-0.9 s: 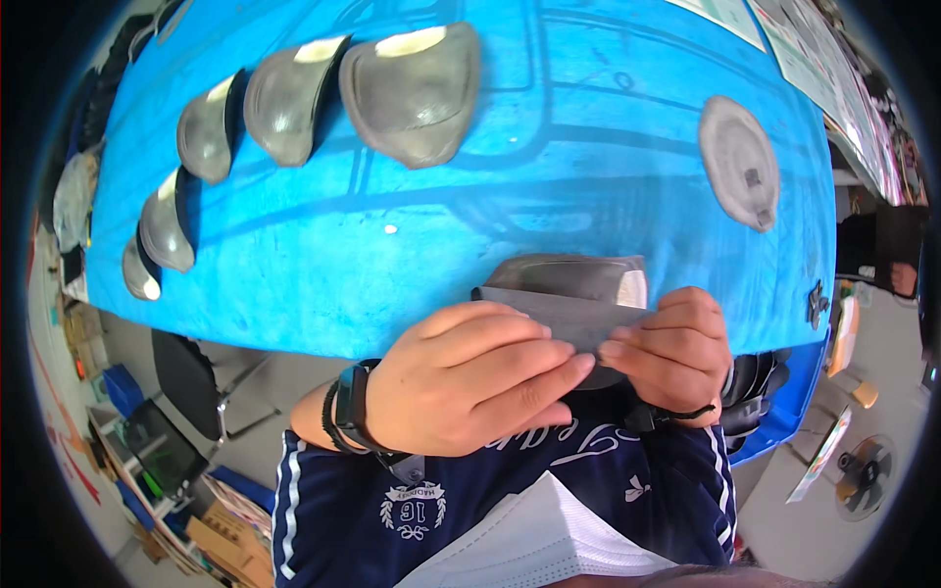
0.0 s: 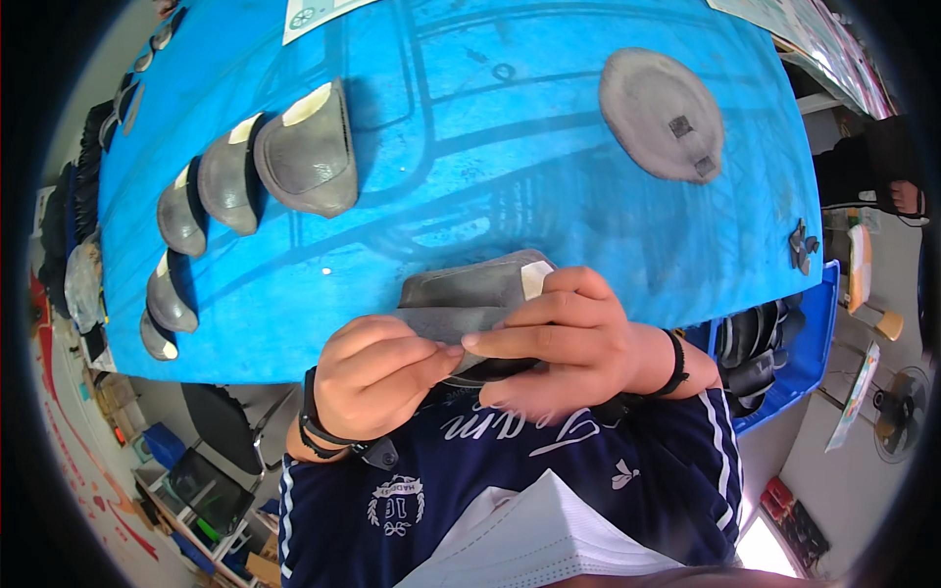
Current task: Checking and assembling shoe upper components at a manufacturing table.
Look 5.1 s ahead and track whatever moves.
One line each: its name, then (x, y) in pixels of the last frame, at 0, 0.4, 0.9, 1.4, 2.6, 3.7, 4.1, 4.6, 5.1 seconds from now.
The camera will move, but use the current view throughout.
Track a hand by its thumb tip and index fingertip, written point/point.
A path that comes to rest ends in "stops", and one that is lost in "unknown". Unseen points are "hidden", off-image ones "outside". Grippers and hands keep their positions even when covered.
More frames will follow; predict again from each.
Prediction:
grey shoe heel piece with black lining: (476, 316) (491, 321) (494, 320) (499, 317) (401, 229) (416, 148) (443, 172) (459, 184) (446, 168)
left hand: (441, 363)/(447, 354) (423, 368)/(431, 354) (440, 361)/(455, 342) (451, 355)/(476, 333) (330, 246)/(353, 214) (386, 183)/(371, 162) (428, 211)/(406, 162) (448, 239)/(441, 168) (327, 264)/(169, 134)
right hand: (488, 390)/(473, 373) (610, 420)/(751, 266) (602, 306)/(606, 297) (585, 311)/(592, 299) (617, 271)/(632, 258) (545, 54)/(491, 56) (506, 146)/(498, 98) (489, 159)/(483, 136) (485, 154)/(483, 137)

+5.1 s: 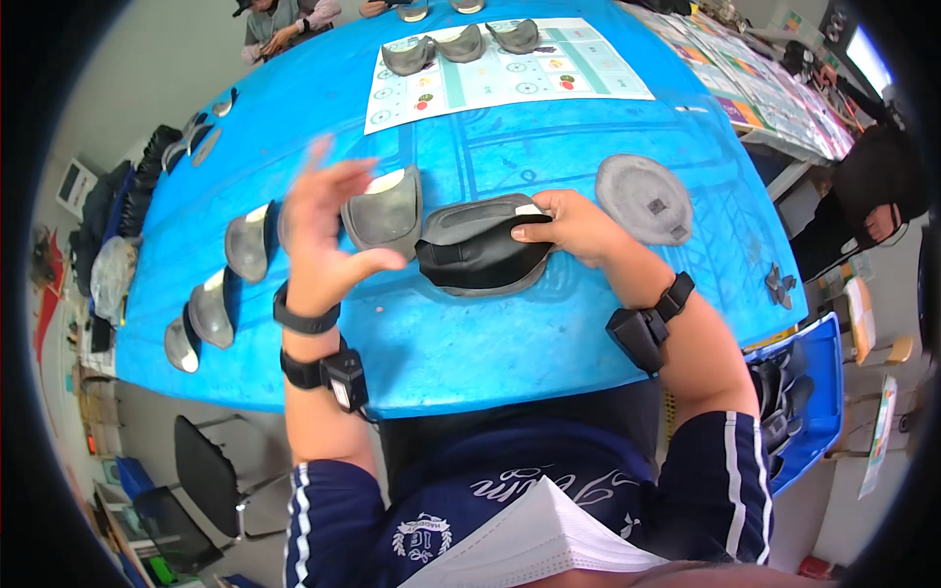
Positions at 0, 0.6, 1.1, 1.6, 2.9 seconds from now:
grey shoe heel piece with black lining: (484, 245) (496, 236) (479, 243) (479, 257) (487, 287)
left hand: (404, 269)/(318, 137) (447, 230)/(435, 190) (403, 218)/(418, 202) (412, 230)/(429, 215) (450, 252)/(457, 234)
right hand: (514, 234)/(513, 225) (538, 218)/(531, 193) (547, 217)/(524, 196) (533, 220)/(535, 211) (525, 242)/(508, 222)

